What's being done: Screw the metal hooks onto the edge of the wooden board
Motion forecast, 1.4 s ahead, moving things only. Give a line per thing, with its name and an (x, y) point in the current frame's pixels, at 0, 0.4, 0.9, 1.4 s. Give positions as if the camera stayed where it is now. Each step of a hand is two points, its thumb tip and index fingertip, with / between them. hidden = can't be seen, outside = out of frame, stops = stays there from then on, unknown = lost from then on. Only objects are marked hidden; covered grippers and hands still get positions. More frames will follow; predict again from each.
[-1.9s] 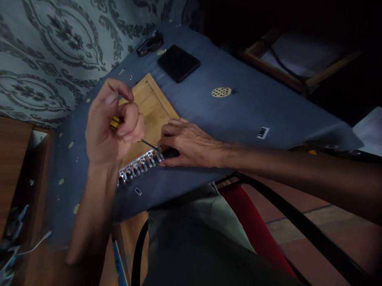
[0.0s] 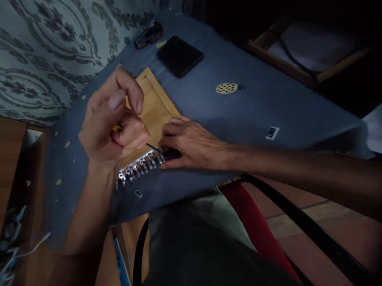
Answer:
yellow and black screwdriver: (141, 141) (136, 147) (146, 142) (129, 147)
left hand: (112, 89)/(135, 124) (101, 78)/(116, 100) (131, 95)/(136, 105) (84, 67)/(109, 103)

